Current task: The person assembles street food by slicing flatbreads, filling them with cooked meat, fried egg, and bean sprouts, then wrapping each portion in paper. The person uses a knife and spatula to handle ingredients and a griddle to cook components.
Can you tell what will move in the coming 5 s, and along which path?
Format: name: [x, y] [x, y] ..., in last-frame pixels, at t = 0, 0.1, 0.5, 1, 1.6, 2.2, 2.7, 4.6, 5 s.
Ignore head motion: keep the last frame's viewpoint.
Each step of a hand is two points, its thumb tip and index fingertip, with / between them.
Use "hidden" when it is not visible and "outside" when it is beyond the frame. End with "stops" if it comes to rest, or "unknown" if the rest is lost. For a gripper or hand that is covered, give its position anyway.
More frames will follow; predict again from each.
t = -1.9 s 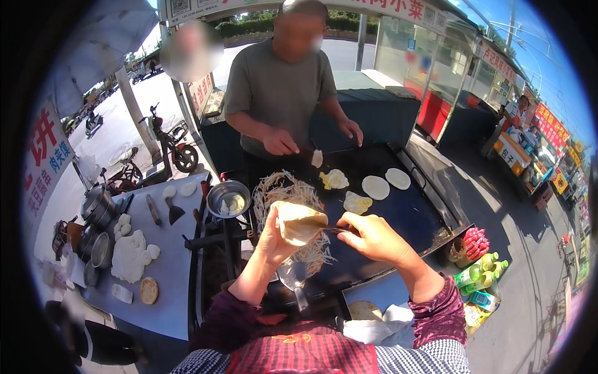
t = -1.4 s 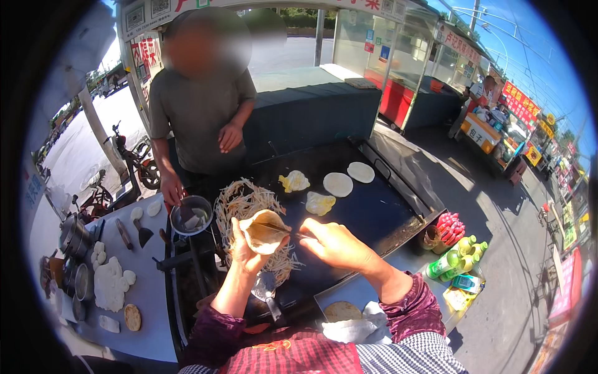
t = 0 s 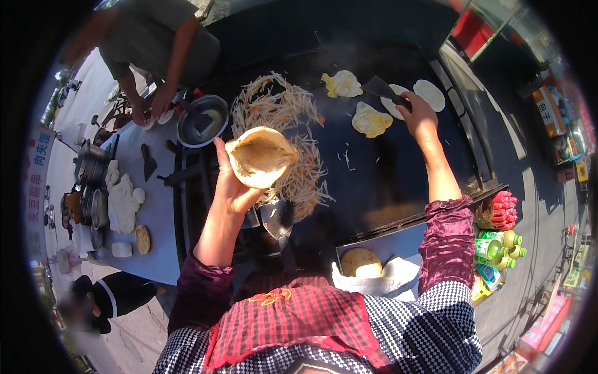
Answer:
round browned flatbread: [261, 157] [259, 159] [253, 154] [253, 133] [174, 197] [140, 232] [156, 221] stops
round golden flatbread: [142, 239] [142, 239] [142, 239] [142, 239] [142, 239] [142, 239] [142, 239] [176, 253] [177, 255]
dark-handled metal spatula: [383, 91] [388, 81] [356, 87] [353, 131] [178, 216] [125, 252] [150, 257] [190, 254] [193, 251]
fried egg, mostly white: [342, 84] [342, 84] [342, 84] [314, 116] [180, 200] [150, 223] [166, 215] hidden hidden
left hand: [214, 140]/[261, 132] [211, 143]/[257, 134] [204, 144]/[247, 132] [217, 134]/[253, 113] [158, 194]/[177, 172] [130, 226]/[142, 210] [142, 218]/[159, 205] [169, 251]/[162, 240] [174, 255]/[167, 244]
right hand: [399, 106]/[404, 96] [404, 91]/[406, 80] [362, 93]/[361, 82] [361, 143]/[358, 124] [182, 225]/[186, 216] [128, 261]/[127, 251] [159, 270]/[161, 258] [197, 270]/[199, 271] [200, 264]/[203, 264]

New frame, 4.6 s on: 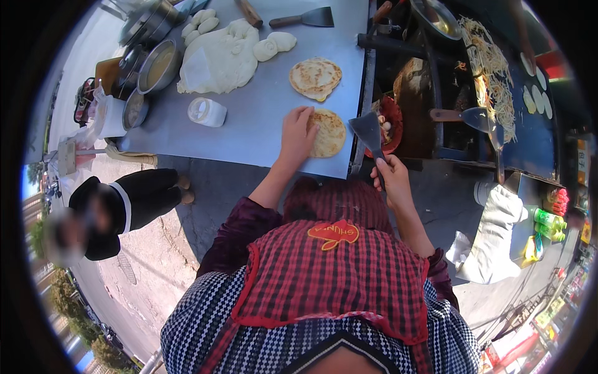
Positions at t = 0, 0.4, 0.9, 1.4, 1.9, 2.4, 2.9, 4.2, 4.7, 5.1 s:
round golden flatbread: [324, 133] [332, 135] [333, 134] [333, 135] [333, 135] [340, 128] [345, 119] [472, 79] [484, 78] [467, 67]
dark-handled metal spatula: [370, 136] [368, 134] [360, 134] [365, 145] [358, 145] [354, 160] [365, 154] [542, 137] [528, 107] [540, 126]
left hand: [315, 127]/[311, 108] [332, 133]/[327, 114] [331, 129]/[330, 115] [330, 129]/[329, 115] [329, 124]/[329, 114] [334, 117]/[334, 109] [332, 130]/[302, 88] [467, 53]/[481, 72] [481, 56]/[487, 67] [450, 45]/[467, 51]
right hand: [379, 159]/[376, 161] [381, 152]/[376, 154] [374, 152]/[368, 155] [380, 156]/[379, 163] [367, 154]/[368, 160] [357, 171]/[358, 177] [367, 148]/[361, 164] [544, 150]/[547, 147] [528, 112]/[531, 107] [542, 134]/[541, 122]

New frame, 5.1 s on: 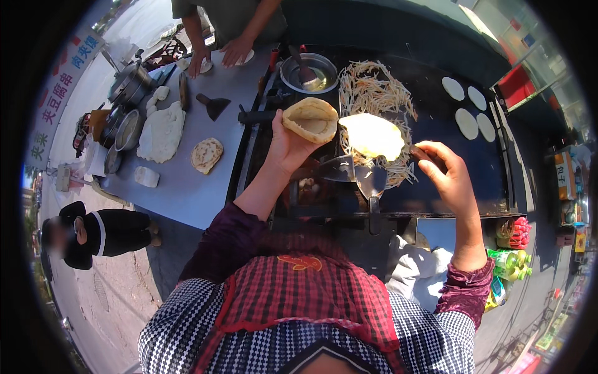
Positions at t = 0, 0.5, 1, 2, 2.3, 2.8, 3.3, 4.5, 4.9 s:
round golden flatbread: [310, 120] [213, 155] [191, 175] [175, 181] stops
dark-handled metal spatula: [415, 151] [196, 166] [182, 182] [249, 116] [247, 142] hidden hidden hidden hidden
fried egg, yellow and white: [373, 136] [198, 163] [193, 184] [185, 186] hidden hidden hidden hidden hidden
clear plastic bag: hidden hidden hidden hidden hidden hidden [379, 314] [375, 323] [344, 308]
left hand: [276, 107]/[311, 102] [190, 152]/[209, 141] [172, 169]/[186, 160] [179, 186]/[183, 178] [201, 180]/[209, 184] [355, 322]/[348, 318] [377, 329]/[373, 321] [384, 329]/[378, 328] [346, 297]/[342, 293]
right hand: [419, 161]/[416, 146] [200, 173]/[206, 163] [189, 191]/[194, 182] [242, 128]/[252, 122] [237, 158]/[251, 148] [363, 312]/[361, 311] [375, 318]/[374, 313] [385, 334]/[379, 333] [352, 353]/[349, 352]

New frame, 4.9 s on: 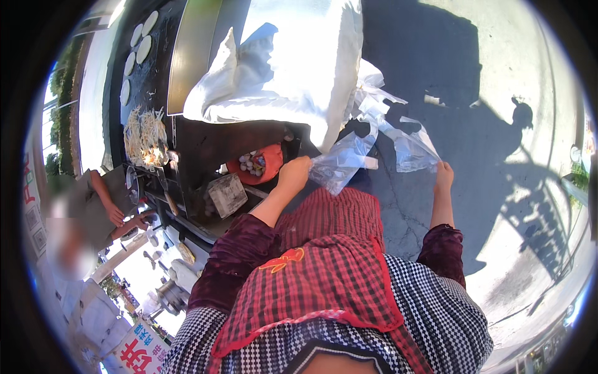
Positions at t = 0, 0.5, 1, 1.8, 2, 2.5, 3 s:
clear plastic bag: [341, 161] [248, 226] [196, 276] [195, 271] [191, 267] [193, 256] [210, 254]
thin translucent plastic bag: [413, 148] [253, 215] [207, 293] [206, 276] [206, 271] [206, 261] [206, 246]
left hand: [310, 161]/[305, 164] [238, 241]/[233, 248] [186, 297]/[181, 290] [177, 275]/[183, 275] [176, 277]/[182, 276] [177, 270]/[181, 273] [198, 273]/[192, 266]
right hand: [437, 159]/[433, 163] [229, 235]/[235, 232] [194, 284]/[191, 284] [181, 286]/[178, 279] [181, 283]/[178, 276] [190, 254]/[189, 249] [191, 247]/[196, 241]

